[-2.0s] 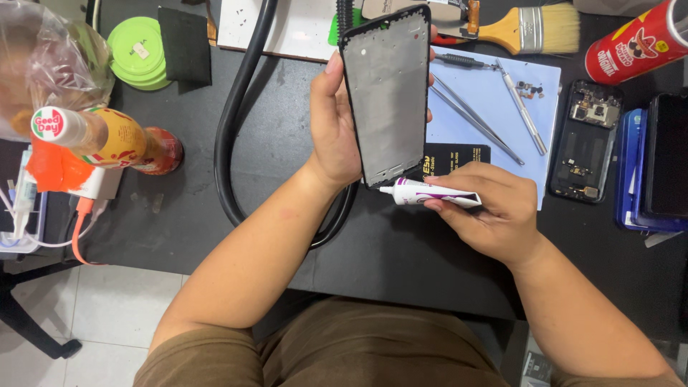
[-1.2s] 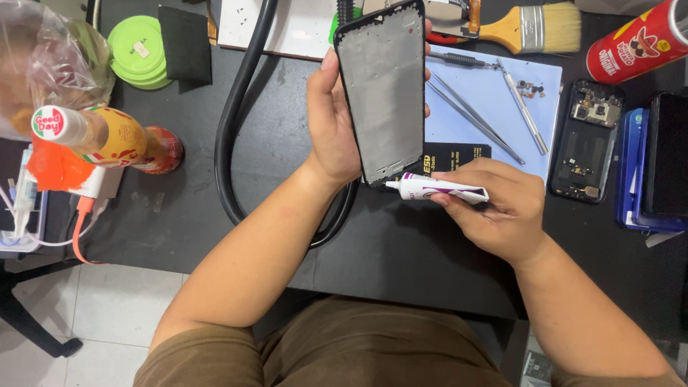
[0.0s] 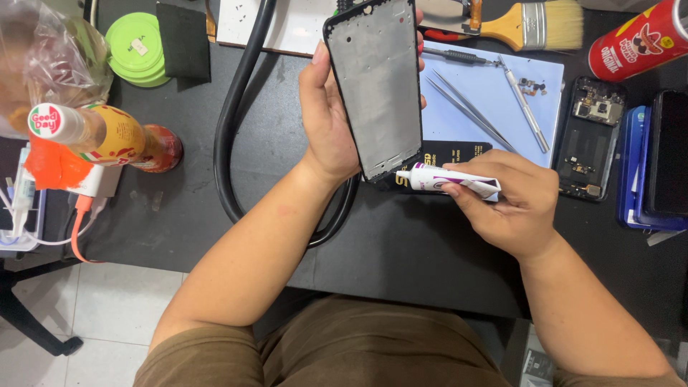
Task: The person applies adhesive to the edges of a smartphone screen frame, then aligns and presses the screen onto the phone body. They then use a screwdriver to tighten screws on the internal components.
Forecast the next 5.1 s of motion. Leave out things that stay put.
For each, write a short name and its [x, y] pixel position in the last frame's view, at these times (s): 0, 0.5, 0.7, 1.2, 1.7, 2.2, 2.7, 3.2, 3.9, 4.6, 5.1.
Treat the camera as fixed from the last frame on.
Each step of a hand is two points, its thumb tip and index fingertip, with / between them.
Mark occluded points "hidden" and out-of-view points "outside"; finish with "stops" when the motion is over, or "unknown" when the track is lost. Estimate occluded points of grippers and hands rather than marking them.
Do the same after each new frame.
phone frame with grey metal plate: [376, 87] [375, 86] [374, 86] [372, 86] [370, 86] [367, 84] [365, 82] [363, 84] [434, 129] [404, 101] [345, 52]
white and purple glue tube: [450, 181] [454, 179] [455, 177] [458, 174] [463, 171] [467, 168] [472, 164] [508, 143] [524, 94] [467, 96] [405, 35]
left hand: [318, 46]/[404, 26] [316, 48]/[400, 29] [314, 46]/[401, 26] [313, 46]/[399, 24] [307, 45]/[394, 22] [304, 45]/[388, 22] [302, 44]/[383, 22] [295, 43]/[384, 22] [390, 55]/[486, 65] [343, 23]/[461, 13] outside
right hand: [444, 182]/[453, 164] [446, 180]/[454, 162] [449, 177]/[456, 161] [452, 175]/[462, 159] [456, 172]/[466, 157] [460, 168]/[469, 156] [466, 164]/[476, 155] [499, 145]/[509, 134] [526, 110]/[537, 76] [517, 108]/[497, 103] [534, 94]/[535, 89]

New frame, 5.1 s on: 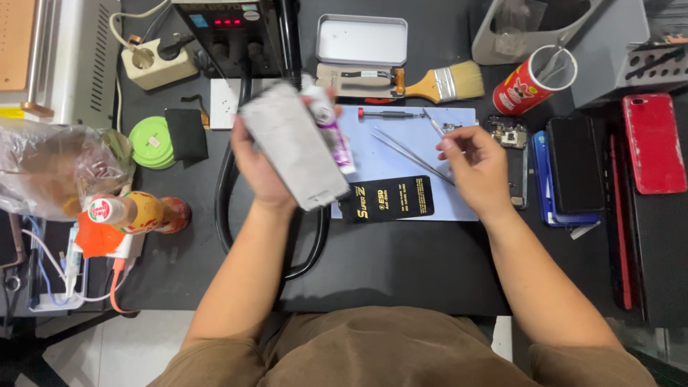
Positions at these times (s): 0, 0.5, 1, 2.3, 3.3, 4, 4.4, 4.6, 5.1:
phone frame with grey metal plate: [292, 145] [365, 190] [370, 197] [299, 150] [242, 132] [294, 162] [343, 180] [347, 183] [346, 186]
white and purple glue tube: [330, 129] [398, 186] [406, 184] [333, 141] [269, 111] [331, 147] [376, 168] [380, 164] [381, 165]
small black glue cap: hidden hidden hidden hidden hidden hidden [420, 107] [408, 116] [409, 121]
left hand: [234, 115]/[307, 95] [338, 144]/[399, 153] [344, 153]/[404, 162] [250, 110]/[322, 124] [188, 108]/[236, 100] [240, 121]/[310, 113] [306, 145]/[368, 149] [312, 152]/[376, 157] [316, 155]/[378, 159]
right hand: [444, 144]/[445, 140] [456, 127]/[461, 124] [423, 161]/[416, 142] [544, 131]/[537, 118] [369, 211]/[371, 193] [345, 143]/[350, 130] [414, 114]/[411, 102] [408, 122]/[402, 116] [404, 126]/[400, 121]

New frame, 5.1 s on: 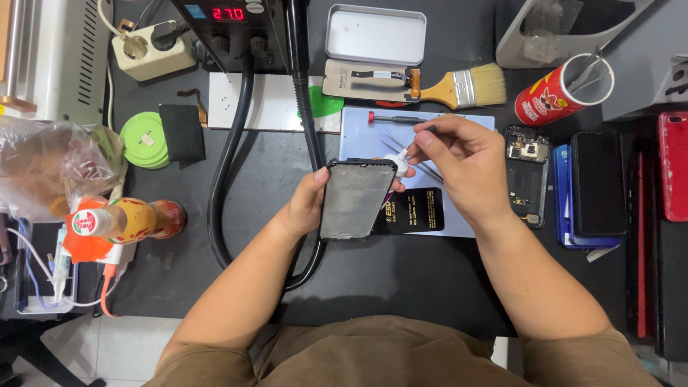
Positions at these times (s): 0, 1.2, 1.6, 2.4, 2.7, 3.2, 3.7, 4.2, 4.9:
phone frame with grey metal plate: [355, 200] [356, 202] [354, 203] [354, 203] [351, 202] [335, 190] [311, 164] [316, 159] [349, 148]
white and purple glue tube: [394, 178] [397, 182] [396, 187] [394, 191] [394, 190] [404, 147] [417, 38] [399, 35] [399, 35]
small black glue cap: [429, 130] [419, 142] hidden hidden hidden hidden [467, 30] [445, 37] [445, 37]
left hand: [323, 166]/[391, 169] [327, 170]/[391, 174] [317, 160]/[390, 171] [315, 156]/[391, 174] [313, 153]/[388, 173] [289, 142]/[363, 139] [253, 127]/[332, 108] [256, 130]/[321, 107] [321, 149]/[349, 122]
right hand: [422, 136]/[418, 129] [410, 151]/[406, 145] [404, 158]/[401, 149] [404, 158]/[401, 158] [404, 159]/[400, 160] [438, 122]/[440, 101] [445, 32]/[460, 22] [358, 187]/[381, 114] [351, 227]/[390, 140]

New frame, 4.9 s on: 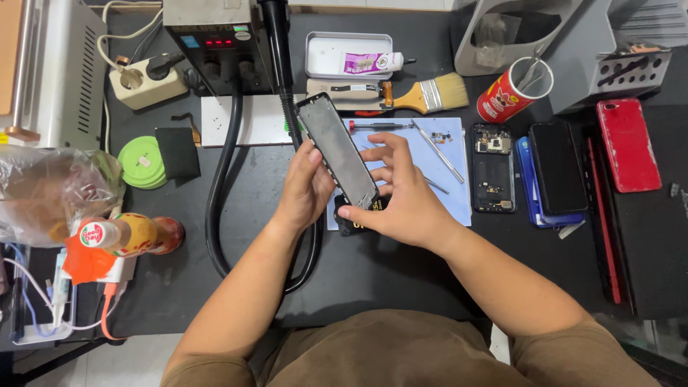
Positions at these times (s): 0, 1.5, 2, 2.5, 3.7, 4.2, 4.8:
phone frame with grey metal plate: [337, 151] [350, 162] [352, 166] [326, 169] [280, 158] [296, 153] [318, 153]
phone screen panel with flex cable: [347, 94] [347, 94] [347, 94] [347, 94] [338, 91] [408, 105] [412, 130]
left hand: [313, 151]/[335, 130] [333, 174]/[344, 134] [339, 179]/[339, 137] [299, 162]/[335, 135] [236, 144]/[298, 119] [259, 139]/[309, 122] [298, 152]/[312, 121]
right hand: [345, 217]/[372, 138] [457, 169]/[470, 146] [448, 177]/[459, 157] [434, 181]/[443, 163] [348, 103]/[343, 98] [413, 94]/[400, 83] [426, 148]/[401, 125]

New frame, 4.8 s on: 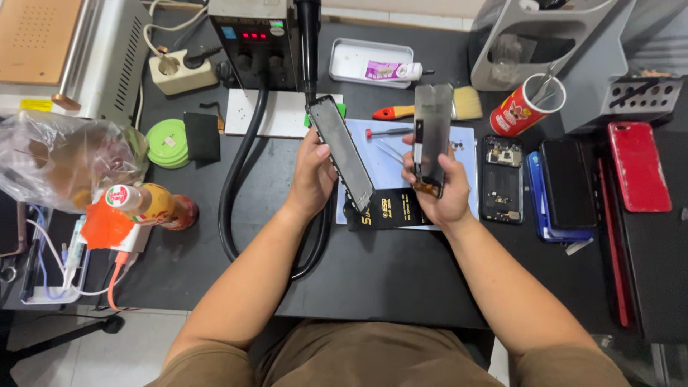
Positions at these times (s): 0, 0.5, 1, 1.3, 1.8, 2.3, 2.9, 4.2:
phone frame with grey metal plate: [341, 153] [332, 152] [324, 148] [322, 148] [343, 153] [365, 162] stops
phone screen panel with flex cable: [432, 138] [410, 145] [400, 161] [393, 164] [398, 158] [410, 145] [403, 149] [384, 156]
left hand: [323, 149]/[337, 122] [320, 155]/[328, 116] [313, 151]/[321, 115] [311, 151]/[318, 112] [339, 161]/[334, 120] [363, 172]/[355, 133] stops
right hand: [445, 154]/[421, 132] [412, 183]/[418, 141] [405, 200]/[404, 157] [402, 206]/[400, 162] [402, 196]/[403, 155] [396, 189]/[412, 144] [386, 198]/[402, 152] [386, 207]/[391, 160]

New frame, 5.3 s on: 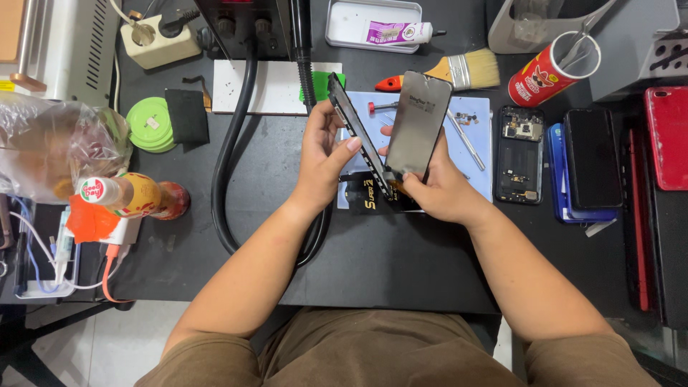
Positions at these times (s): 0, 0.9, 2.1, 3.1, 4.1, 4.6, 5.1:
phone frame with grey metal plate: [359, 135] [364, 138] [374, 136] [375, 144] [356, 137] [350, 143] [338, 134]
phone screen panel with flex cable: [417, 125] [402, 122] [378, 131] [380, 140] [359, 133] [350, 143] [338, 134]
left hand: [358, 141]/[348, 101] [361, 144]/[351, 104] [376, 157]/[362, 111] [370, 152]/[363, 105] [331, 117]/[373, 113] [344, 120]/[357, 103] [328, 116]/[337, 92]
right hand: [408, 175]/[412, 115] [408, 170]/[406, 119] [393, 176]/[388, 138] [381, 197]/[378, 133] [406, 180]/[409, 169] [378, 195]/[375, 187] [371, 201]/[365, 210]

